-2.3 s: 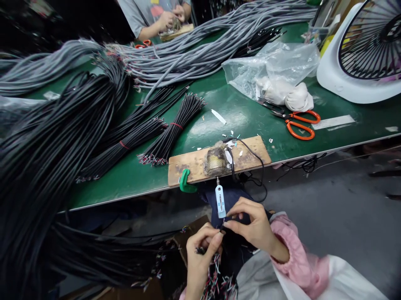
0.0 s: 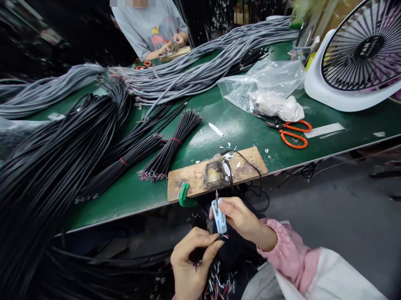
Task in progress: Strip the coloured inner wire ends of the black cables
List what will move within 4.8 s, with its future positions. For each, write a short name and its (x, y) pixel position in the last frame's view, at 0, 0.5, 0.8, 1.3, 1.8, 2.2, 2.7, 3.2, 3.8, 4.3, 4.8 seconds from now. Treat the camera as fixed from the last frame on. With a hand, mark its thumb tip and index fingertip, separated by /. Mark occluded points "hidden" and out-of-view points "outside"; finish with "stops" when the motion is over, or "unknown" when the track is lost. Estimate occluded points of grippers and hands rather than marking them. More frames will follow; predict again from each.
bundle of short black cables: (217, 268) (217, 267) (218, 270) (216, 287) (219, 295) (228, 296) (227, 299) outside (227, 298) (216, 283) (208, 265)
left hand: (220, 238)/(220, 245) (220, 237)/(222, 244) (220, 237)/(221, 244) (223, 251)/(223, 261) (234, 255)/(230, 259) (237, 251)/(233, 260) (224, 258)/(224, 265) (223, 256)/(224, 266) (222, 253)/(225, 270) (222, 252)/(225, 261) (218, 243)/(218, 248)
right hand: (219, 202)/(210, 222) (224, 230)/(232, 238) (218, 246)/(229, 246) (222, 263)/(221, 249) (211, 266)/(212, 258) (214, 263)/(213, 260) (223, 249)/(220, 254) (226, 248)/(223, 253) (225, 249)/(223, 249) (223, 248)/(225, 250) (224, 199)/(208, 217)

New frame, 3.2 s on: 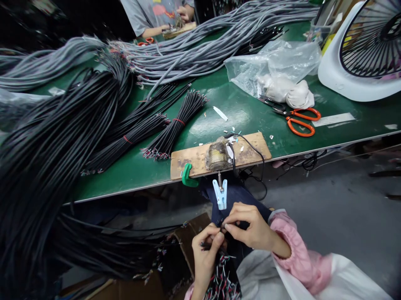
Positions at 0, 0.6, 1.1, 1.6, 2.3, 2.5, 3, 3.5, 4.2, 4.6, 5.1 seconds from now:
bundle of short black cables: (224, 268) (224, 267) (215, 253) (208, 237) (207, 231) (207, 232) (209, 243) (220, 263) (224, 264) stops
left hand: (221, 232)/(222, 241) (221, 229)/(223, 245) (221, 228)/(223, 237) (218, 219)/(218, 224) (221, 214)/(219, 223) (221, 214)/(220, 223) (222, 221)/(223, 229) (231, 230)/(227, 234) (229, 229)/(229, 232) (223, 229)/(226, 231) (225, 229)/(225, 235)
right hand: (226, 225)/(222, 229) (224, 226)/(222, 226) (223, 224)/(224, 227) (226, 179)/(210, 196) (223, 186)/(215, 198) (224, 208)/(212, 201) (233, 208)/(219, 213) (216, 233)/(215, 231) (219, 227)/(218, 231) (228, 219)/(223, 226) (229, 220)/(228, 227)

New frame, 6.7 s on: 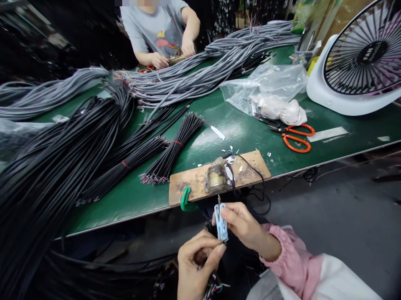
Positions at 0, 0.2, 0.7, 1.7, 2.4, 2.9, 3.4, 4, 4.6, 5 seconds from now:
bundle of short black cables: (213, 273) (213, 274) outside outside outside outside outside outside outside outside
left hand: (225, 242)/(224, 254) (225, 242)/(225, 254) (229, 255)/(232, 277) (230, 258)/(233, 268) (225, 257)/(227, 270) (234, 264)/(235, 278) (226, 259)/(230, 275) (234, 268)/(233, 283) (220, 261)/(226, 274) (220, 262)/(226, 274)
right hand: (220, 209)/(213, 229) (224, 205)/(214, 230) (226, 243)/(224, 245) (223, 251)/(223, 256) (227, 249)/(223, 255) (228, 251)/(235, 260) (223, 250)/(230, 258) (225, 258)/(237, 266) (226, 246)/(225, 254) (226, 249)/(222, 254)

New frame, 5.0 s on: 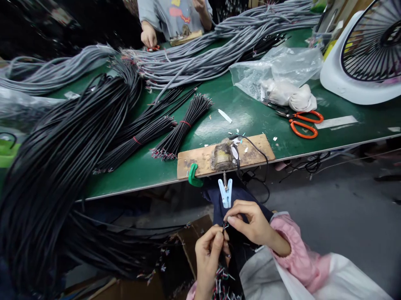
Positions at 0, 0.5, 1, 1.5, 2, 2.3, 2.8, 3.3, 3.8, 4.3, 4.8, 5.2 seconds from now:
bundle of short black cables: (224, 271) (228, 267) (228, 266) (228, 261) (220, 247) (219, 238) (221, 240) (239, 258) (234, 261) (235, 258) (232, 259) (231, 258)
left hand: (222, 230)/(226, 241) (227, 233)/(227, 242) (228, 231)/(228, 239) (227, 225)/(229, 237) (225, 223)/(226, 227) (227, 215)/(226, 218) (229, 215)/(228, 221) (242, 219)/(242, 234) (230, 223)/(233, 233) (229, 224)/(227, 231) (232, 225)/(231, 237) (227, 229)/(224, 239)
right hand: (228, 219)/(224, 223) (231, 224)/(229, 229) (232, 222)/(229, 228) (227, 219)/(228, 225) (233, 186)/(219, 198) (228, 181)/(218, 196) (238, 179)/(225, 198) (229, 216)/(231, 217) (229, 222)/(228, 222) (231, 217)/(227, 219) (233, 217)/(228, 221) (232, 221)/(229, 224)

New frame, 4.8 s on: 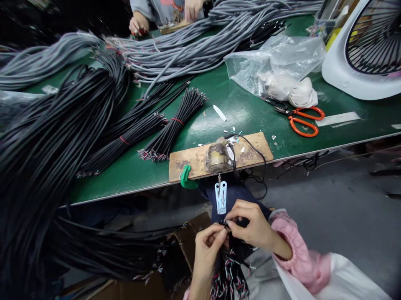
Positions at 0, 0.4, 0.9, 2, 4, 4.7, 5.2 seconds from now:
bundle of short black cables: (229, 264) (227, 264) (218, 266) (211, 261) (192, 276) (202, 252) (206, 242)
left hand: (228, 229)/(228, 241) (223, 232)/(220, 243) (221, 227)/(225, 242) (217, 227)/(218, 237) (182, 235)/(190, 237) unknown
right hand: (230, 220)/(224, 224) (229, 224)/(225, 228) (221, 224)/(228, 232) (219, 232)/(218, 228) unknown

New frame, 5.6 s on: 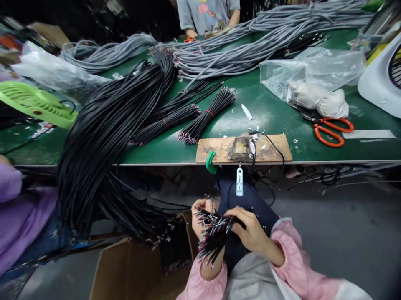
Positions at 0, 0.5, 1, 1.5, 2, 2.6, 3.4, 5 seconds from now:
bundle of short black cables: (217, 233) (215, 223) (223, 222) (222, 221) (223, 224) (222, 223) (218, 225) (217, 224)
right hand: (228, 225)/(222, 220) (224, 226)/(221, 219) (231, 218)/(222, 216) (231, 215)/(220, 217) (230, 224)/(221, 221) (230, 219)/(220, 218) (228, 220)/(221, 226) (226, 222)/(222, 227)

